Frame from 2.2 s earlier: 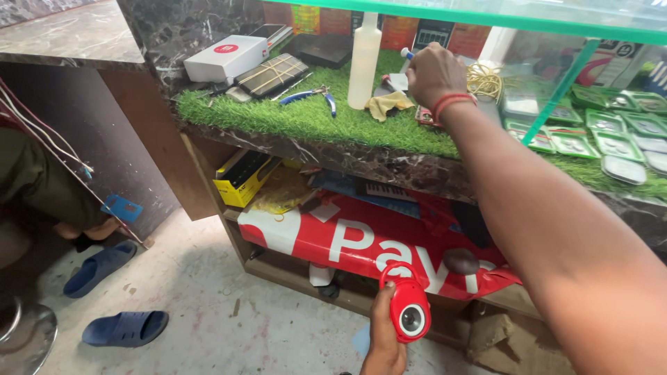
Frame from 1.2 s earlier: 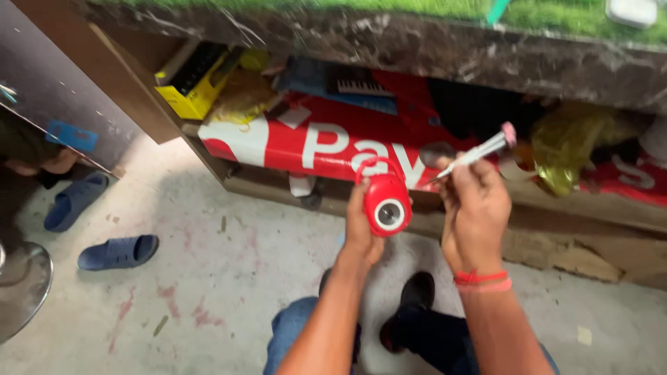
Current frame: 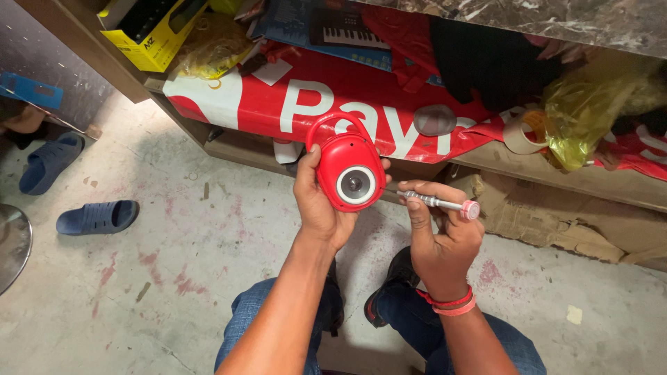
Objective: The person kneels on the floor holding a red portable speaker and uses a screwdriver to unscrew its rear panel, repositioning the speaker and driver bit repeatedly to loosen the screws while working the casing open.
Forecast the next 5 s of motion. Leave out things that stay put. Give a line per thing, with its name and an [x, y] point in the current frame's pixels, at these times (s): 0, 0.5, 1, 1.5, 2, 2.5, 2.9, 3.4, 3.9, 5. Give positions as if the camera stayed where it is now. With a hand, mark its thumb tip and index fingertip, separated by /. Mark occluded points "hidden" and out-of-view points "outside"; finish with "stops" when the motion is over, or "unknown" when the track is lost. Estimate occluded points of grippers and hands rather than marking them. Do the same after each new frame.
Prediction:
red portable speaker: [350, 171] [352, 171] [353, 171] [356, 173] [368, 188] [367, 183] [366, 180] [368, 181] [364, 183] [385, 196]
silver screwdriver with pink cap: [436, 202] [415, 206] [415, 204] [412, 201] [417, 185] [418, 189] [423, 189] [420, 192] [441, 195] [449, 192]
left hand: [312, 145]/[361, 138] [315, 145]/[364, 142] [317, 144]/[364, 143] [323, 147]/[365, 145] [340, 157]/[375, 165] [337, 153]/[380, 160] [334, 150]/[374, 153] [338, 152]/[382, 159] [334, 151]/[376, 155] [365, 159]/[405, 168]
right hand: [411, 198]/[421, 188] [395, 201]/[402, 190] [395, 197]/[398, 187] [397, 200]/[403, 182] [398, 198]/[432, 167] [406, 198]/[438, 175] [413, 197]/[447, 180] [407, 198]/[437, 182] [427, 199]/[480, 189] [437, 194]/[488, 199]

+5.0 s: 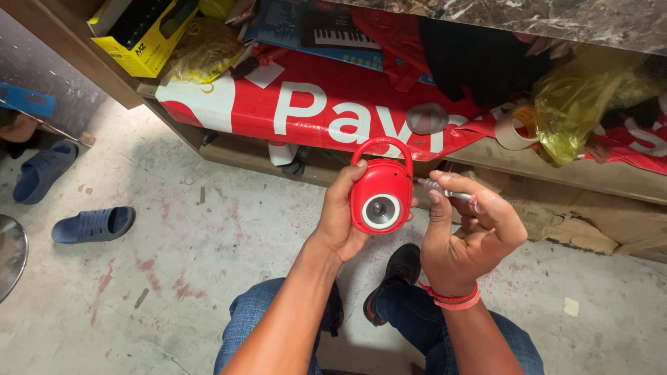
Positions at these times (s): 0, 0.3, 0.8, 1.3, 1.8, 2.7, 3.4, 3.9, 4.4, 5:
red portable speaker: [380, 195] [379, 194] [379, 193] [378, 194] [378, 194] [377, 192] [382, 200] [383, 200] [392, 211] [395, 208]
silver screwdriver with pink cap: [442, 190] [439, 186] [439, 187] [437, 187] [437, 188] [455, 186] [416, 194] [414, 192] [428, 186] [420, 187]
left hand: [359, 159]/[399, 167] [358, 160]/[396, 166] [360, 161]/[396, 168] [359, 161]/[395, 169] [359, 161]/[395, 169] [341, 155]/[391, 162] [360, 166]/[387, 171] [361, 164]/[388, 170] [374, 170]/[408, 178] [370, 170]/[410, 182]
right hand: [431, 191]/[480, 195] [429, 193]/[474, 192] [437, 194]/[473, 193] [431, 192]/[469, 190] [426, 194]/[473, 196] [443, 187]/[496, 168] [408, 198]/[446, 177] [407, 198]/[444, 173] [418, 192]/[473, 189] [408, 195]/[457, 191]

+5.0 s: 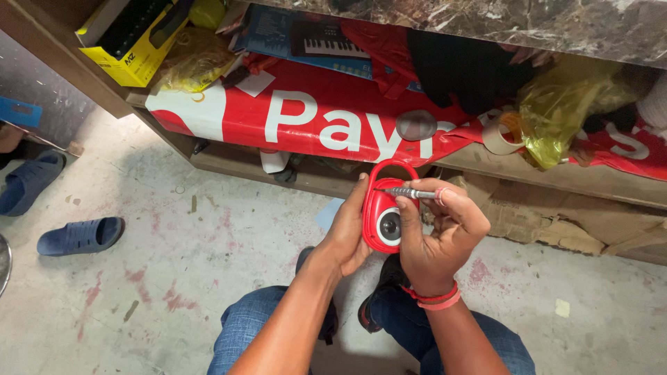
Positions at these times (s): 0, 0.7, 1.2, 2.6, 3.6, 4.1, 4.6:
red portable speaker: [387, 214] [349, 184] [362, 192] [374, 195] stops
silver screwdriver with pink cap: [411, 193] [365, 157] [373, 161] [384, 159] [391, 158] stops
left hand: [362, 176]/[401, 187] [321, 154]/[356, 152] [335, 166]/[368, 164] [344, 168]/[378, 166] stops
right hand: [400, 200]/[446, 196] [362, 171]/[393, 146] [365, 168]/[393, 145] [377, 168]/[406, 141] [381, 165]/[418, 139] [386, 167]/[420, 136] [379, 165]/[417, 139]

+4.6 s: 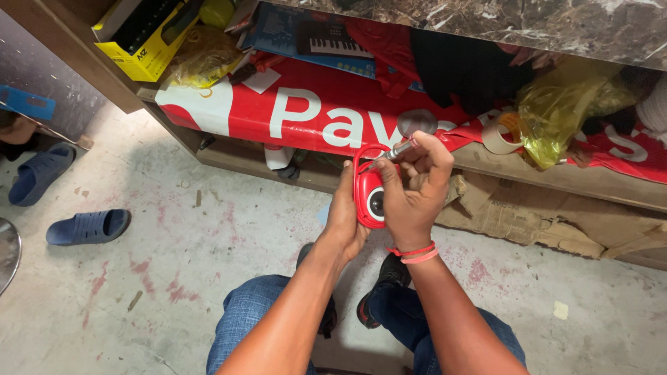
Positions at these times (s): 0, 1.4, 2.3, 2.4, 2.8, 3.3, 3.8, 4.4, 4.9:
right hand: [380, 162]/[417, 136] [375, 167]/[416, 145] [373, 168]/[410, 142] [372, 167]/[408, 142] [385, 164]/[415, 137] [383, 168]/[417, 137] [386, 158]/[415, 137] [393, 160]/[418, 135] [372, 164]/[401, 140]

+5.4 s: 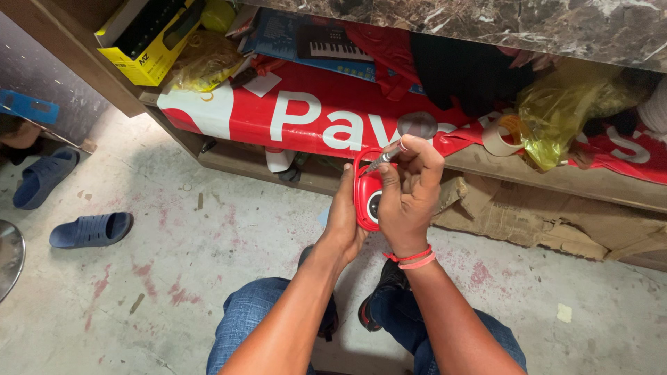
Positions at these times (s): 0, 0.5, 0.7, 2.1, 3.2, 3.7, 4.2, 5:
silver screwdriver with pink cap: [385, 157] [384, 159] [384, 160] [397, 152] [396, 152] [394, 153] [396, 155] [389, 157]
right hand: [380, 167]/[407, 141] [383, 169]/[406, 142] [374, 172]/[404, 144] [381, 165]/[431, 131] [386, 160]/[432, 131] [392, 157]/[432, 132] [394, 161]/[430, 132] [378, 168]/[419, 143]

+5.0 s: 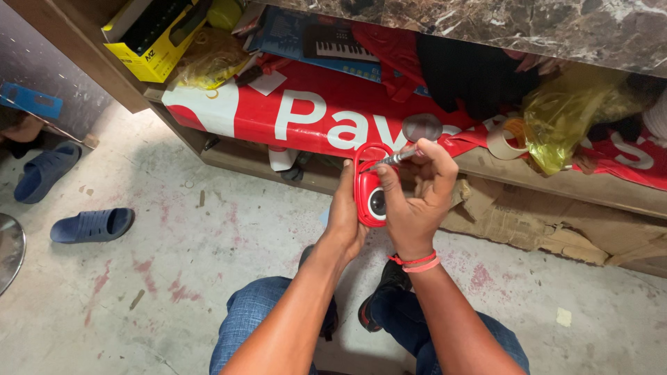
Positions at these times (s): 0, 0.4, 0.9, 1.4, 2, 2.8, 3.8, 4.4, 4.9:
right hand: [382, 169]/[424, 145] [390, 167]/[422, 142] [386, 166]/[421, 148] [396, 162]/[426, 143] [394, 166]/[429, 141] [392, 165]/[434, 130] [383, 172]/[422, 143] [380, 172]/[414, 147] [394, 169]/[424, 138]

